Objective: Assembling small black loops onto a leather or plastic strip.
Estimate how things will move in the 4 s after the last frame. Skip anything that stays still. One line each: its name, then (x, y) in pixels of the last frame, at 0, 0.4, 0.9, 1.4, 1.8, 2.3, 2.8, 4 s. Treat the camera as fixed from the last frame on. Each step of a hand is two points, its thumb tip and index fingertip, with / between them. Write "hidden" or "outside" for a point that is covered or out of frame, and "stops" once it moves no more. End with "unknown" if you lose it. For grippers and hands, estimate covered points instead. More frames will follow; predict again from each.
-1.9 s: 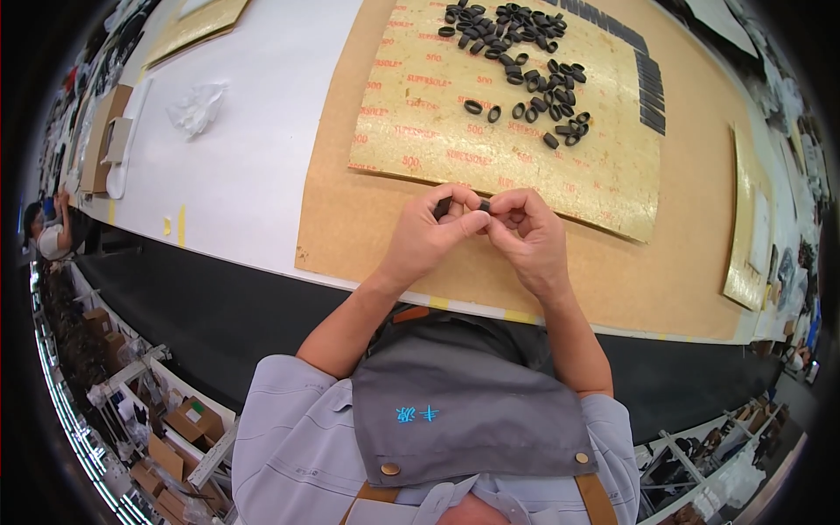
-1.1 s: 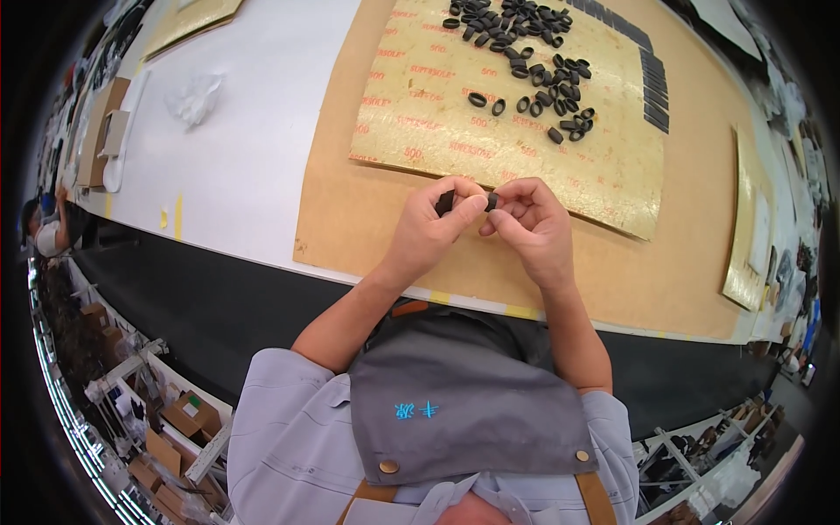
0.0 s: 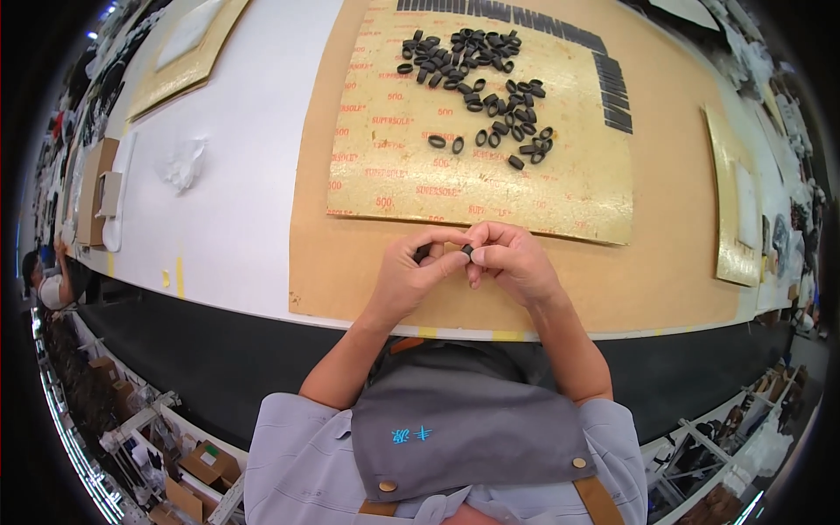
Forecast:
small black loop: (467, 249) (617, 136) (648, 137) hidden hidden hidden (562, 97) (562, 97)
bunch of short black strips: (421, 252) (410, 235) (419, 243) (418, 236) (413, 239) (409, 152) (321, 148) (455, 251)
left hand: (460, 255)/(465, 241) (429, 225)/(452, 232) (431, 223)/(453, 230) (437, 227)/(456, 237) (430, 228)/(449, 237) (419, 156)/(409, 155) (331, 141)/(342, 149) (476, 242)/(499, 231)
right hand: (476, 250)/(476, 250) (514, 163)/(556, 126) (632, 139)/(645, 127) (635, 130)/(633, 126) (636, 179)/(642, 174) (618, 130)/(619, 128) (598, 131)/(607, 120) (475, 256)/(474, 255)

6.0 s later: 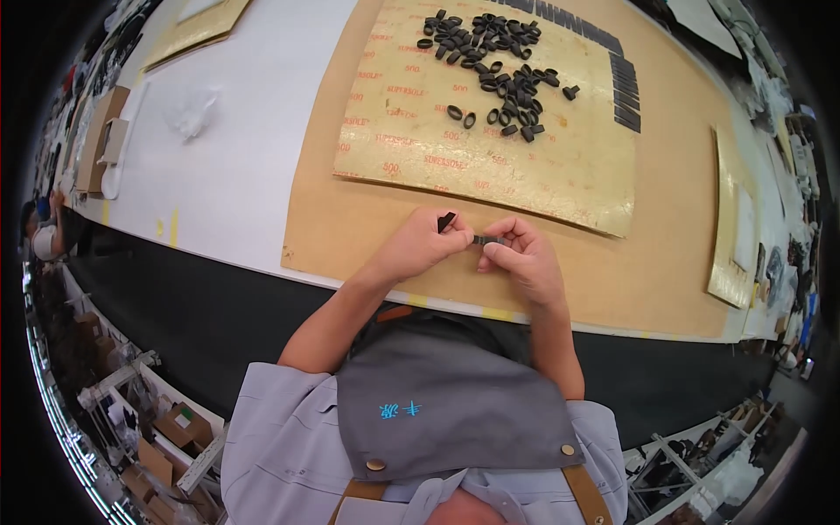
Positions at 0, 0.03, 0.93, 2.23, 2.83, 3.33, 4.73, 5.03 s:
left hand: (471, 236)/(463, 246) (471, 236)/(463, 246) (472, 247)/(465, 253) (471, 245)/(461, 252) (470, 251)/(467, 252) (474, 249)/(476, 241) (458, 206)/(481, 194) (460, 206)/(482, 195)
right hand: (488, 244)/(487, 238) (491, 245)/(489, 237) (492, 249)/(491, 247) (487, 245)/(490, 244) (478, 253)/(481, 268) (482, 246)/(481, 264) (448, 237)/(450, 230) (460, 227)/(460, 228)

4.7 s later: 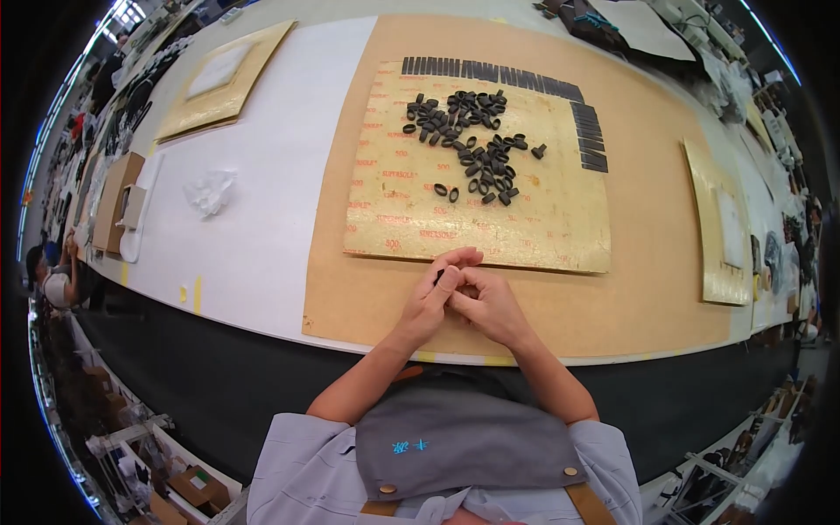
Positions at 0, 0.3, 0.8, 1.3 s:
short black strip: hidden (459, 264) (464, 280) (469, 288)
left hand: (452, 266)/(472, 253) (455, 265)/(474, 254) (449, 272)/(462, 278) (461, 282)/(461, 287)
right hand: (448, 294)/(449, 288) (457, 284)/(457, 285) (478, 283)/(479, 282) (476, 288)/(472, 282)

